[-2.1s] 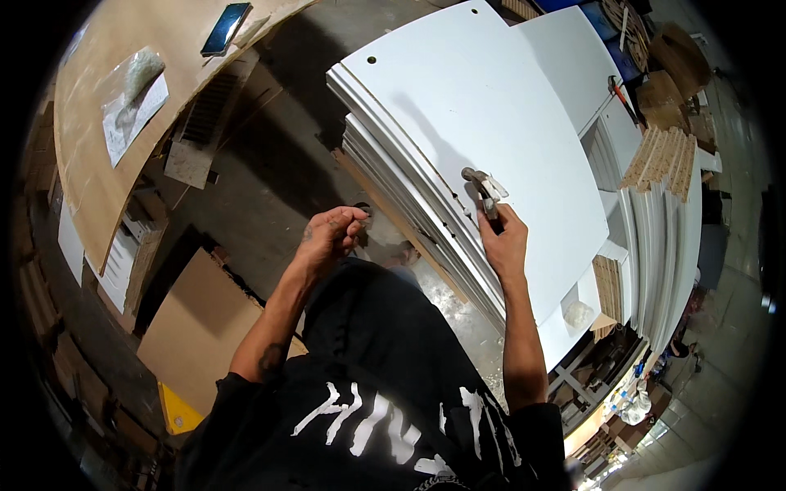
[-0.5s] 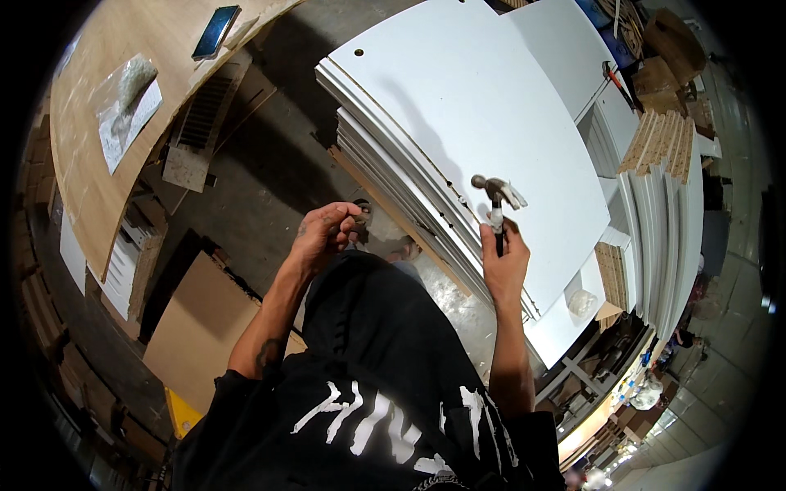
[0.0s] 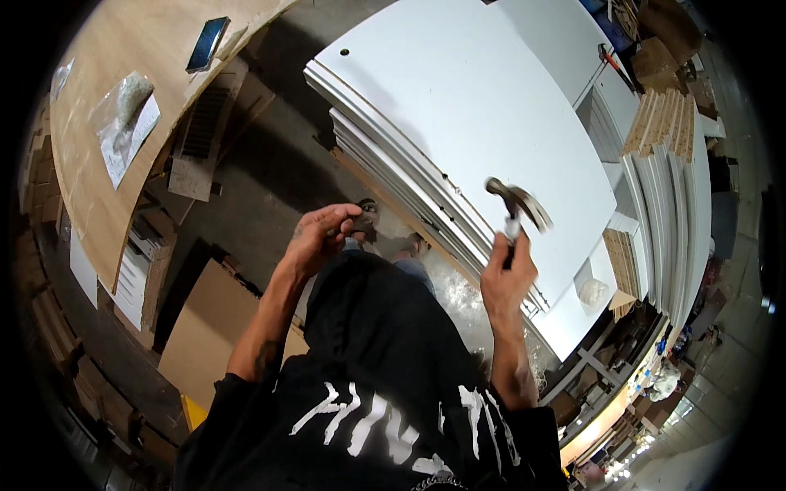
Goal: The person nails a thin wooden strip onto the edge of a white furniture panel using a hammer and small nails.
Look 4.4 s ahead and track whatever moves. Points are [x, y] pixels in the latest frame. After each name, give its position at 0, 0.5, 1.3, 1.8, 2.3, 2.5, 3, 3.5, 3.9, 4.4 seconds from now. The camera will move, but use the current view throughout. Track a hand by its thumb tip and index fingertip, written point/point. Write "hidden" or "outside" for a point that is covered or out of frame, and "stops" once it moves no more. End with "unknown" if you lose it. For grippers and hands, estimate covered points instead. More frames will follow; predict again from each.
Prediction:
claw hammer with taped handle: [512, 226] [481, 220] [495, 243] [498, 244] [511, 255] [510, 255] [510, 256] [508, 257] [488, 223] [478, 210]
left hand: [344, 203]/[355, 213] [355, 212]/[362, 221] [437, 182]/[448, 167] [435, 175]/[437, 165] [442, 182]/[437, 172] [440, 187]/[440, 172] [430, 180]/[432, 169] [434, 180]/[435, 169] [414, 166]/[409, 159] [349, 187]/[357, 200]
right hand: [497, 235]/[506, 227] [480, 229]/[489, 219] [486, 252]/[488, 255] [489, 253]/[493, 255] [502, 262]/[503, 262] [501, 261]/[501, 266] [503, 262]/[499, 266] [502, 264]/[500, 267] [476, 235]/[487, 225] [467, 219]/[476, 213]

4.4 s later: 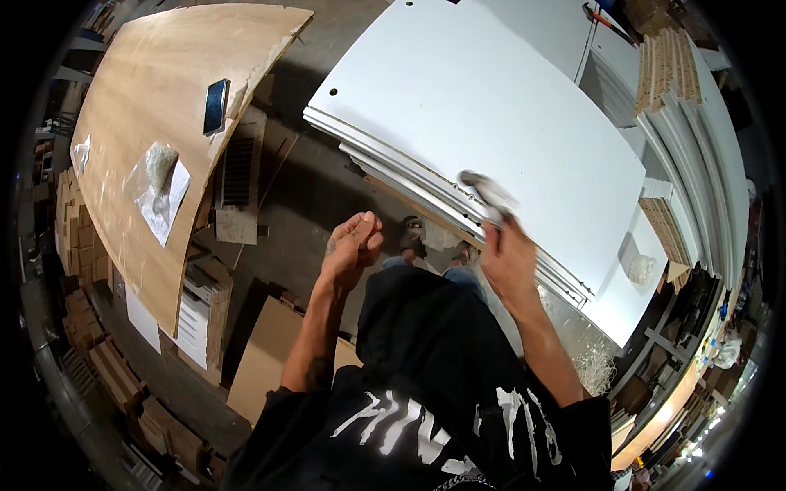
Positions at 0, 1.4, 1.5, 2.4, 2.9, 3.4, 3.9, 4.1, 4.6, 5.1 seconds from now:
claw hammer with taped handle: [494, 211] [598, 348] [603, 347] [608, 330] [606, 322] [600, 317] [604, 315] [579, 298] [576, 300] [612, 332]
left hand: [369, 214]/[380, 225] [569, 268]/[562, 262] [566, 276]/[568, 270] [560, 278]/[563, 272] [564, 279]/[564, 276] [558, 272]/[553, 264] [521, 280]/[524, 286] [513, 276]/[515, 286] [544, 283]/[546, 281] [583, 283]/[585, 281]
right hand: [484, 222]/[494, 214] [595, 348]/[582, 355] [601, 348]/[587, 357] [604, 333]/[595, 331] [601, 326]/[590, 332] [594, 323]/[591, 323] [594, 316]/[597, 315] [575, 311]/[580, 308] [573, 311]/[579, 307] [607, 334]/[597, 347]

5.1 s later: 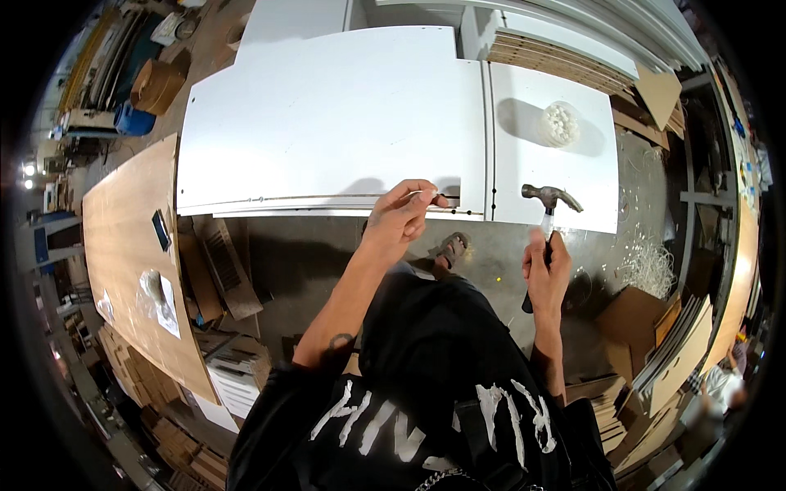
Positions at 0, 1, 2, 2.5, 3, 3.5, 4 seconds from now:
claw hammer with taped handle: [547, 225] [552, 230] [556, 231] stops
small white plastic fitting: [434, 193] [439, 197] [430, 174] [430, 173] [427, 180] [434, 182] [449, 195]
left hand: [427, 194]/[435, 190] [442, 203]/[435, 196] [410, 157]/[418, 163] [431, 176]/[423, 169] [436, 189]/[427, 172] [432, 186]/[428, 179] [417, 209]/[431, 198]

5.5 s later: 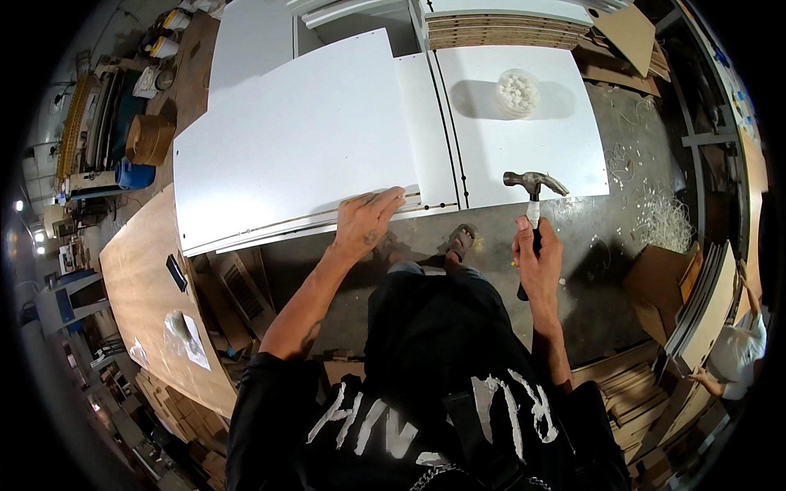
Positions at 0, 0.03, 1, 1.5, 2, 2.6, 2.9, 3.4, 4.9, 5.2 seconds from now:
claw hammer with taped handle: [533, 214] [533, 213] [520, 214] [517, 213] [450, 210] [434, 204] [439, 203] [475, 186] [520, 153] [650, 23]
white notched furniture panel: [292, 141] [292, 141] [292, 141] [292, 141] [292, 141] [292, 141] [292, 141] [292, 141] [302, 144] outside
left hand: [401, 202]/[397, 193] [401, 202]/[397, 193] [401, 202]/[403, 196] [405, 204]/[401, 191] [351, 211]/[365, 216] [321, 257]/[333, 262] [307, 264]/[321, 262] [205, 265]/[207, 265] [188, 258]/[194, 260] [159, 136]/[175, 142]
right hand: [522, 219]/[522, 240] [521, 219]/[521, 240] [507, 223]/[507, 233] [505, 222]/[506, 233] [445, 227]/[459, 219] [442, 221]/[456, 216] [443, 224]/[457, 219] [451, 196]/[463, 183] [492, 143]/[501, 128] [619, 19]/[618, 17]

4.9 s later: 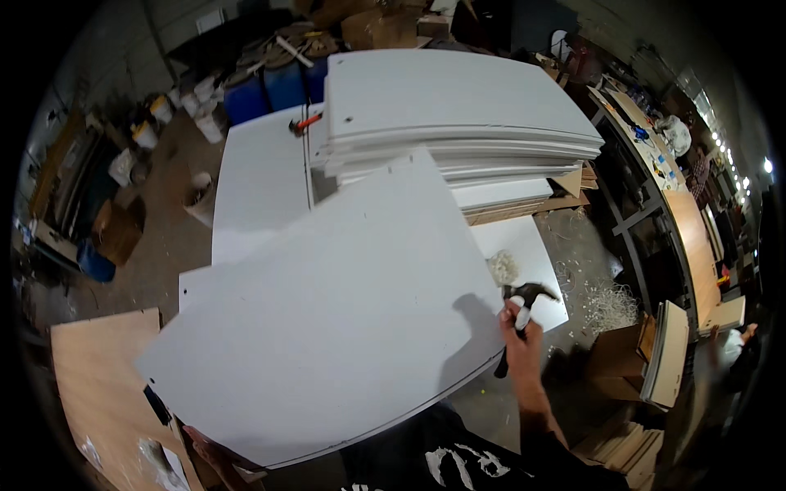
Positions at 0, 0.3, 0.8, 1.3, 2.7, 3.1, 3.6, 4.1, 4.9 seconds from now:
claw hammer with taped handle: [522, 318] [601, 196] [613, 166] [586, 136] [376, 329] [381, 330] [377, 332] stops
white notched furniture panel: [344, 317] [434, 188] [490, 107] [462, 87] [320, 189] stops
small white plastic fitting: hidden hidden hidden hidden hidden [280, 393] [273, 409] [285, 398] [270, 393]
left hand: [193, 399]/[193, 400] [193, 273]/[200, 281] [281, 178]/[273, 200] [304, 132]/[284, 169] [264, 401]/[273, 394] [270, 394]/[281, 395] [269, 415]/[280, 402] [276, 401]/[287, 395] [262, 393]/[270, 394]
right hand: [505, 315]/[506, 302] [583, 204]/[580, 197] [599, 163]/[596, 154] [583, 134]/[593, 128] [368, 338]/[376, 325] [371, 338]/[376, 326] stops

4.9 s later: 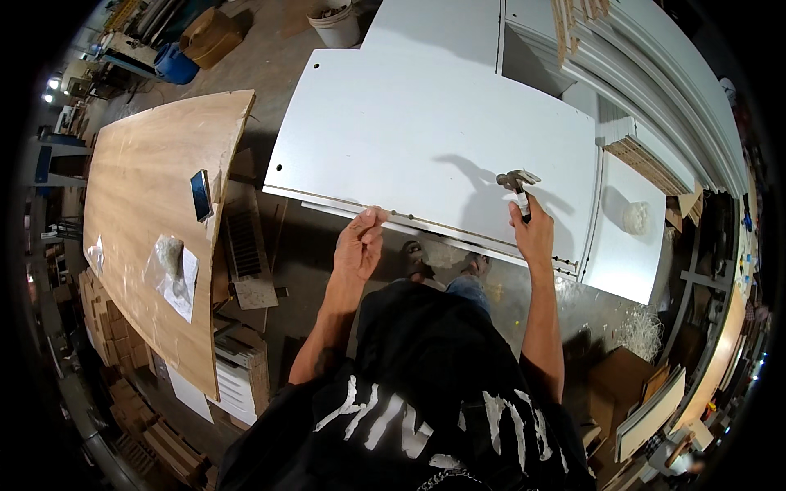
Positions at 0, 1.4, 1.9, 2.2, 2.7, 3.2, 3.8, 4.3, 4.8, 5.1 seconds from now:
claw hammer with taped handle: [522, 201] [523, 202] [524, 201] [524, 200] [524, 202] [523, 203] [474, 217] [436, 230] [448, 231] [432, 228]
small white plastic fitting: [376, 212] [369, 213] [385, 216] [387, 209] [396, 211] [394, 213] [400, 212] hidden hidden hidden
left hand: [367, 208]/[374, 213] [365, 213]/[378, 222] [371, 215]/[384, 215] [387, 209]/[380, 207] [394, 216]/[391, 209] [392, 217]/[389, 209] [390, 220]/[386, 205] [349, 262]/[356, 259] [331, 255]/[346, 271] [339, 254]/[352, 254]
right hand: [512, 204]/[519, 199] [513, 204]/[519, 201] [514, 203]/[521, 201] [514, 203]/[520, 200] [514, 205]/[520, 196] [514, 205]/[520, 197] [467, 229]/[478, 223] [444, 251]/[452, 238] stops

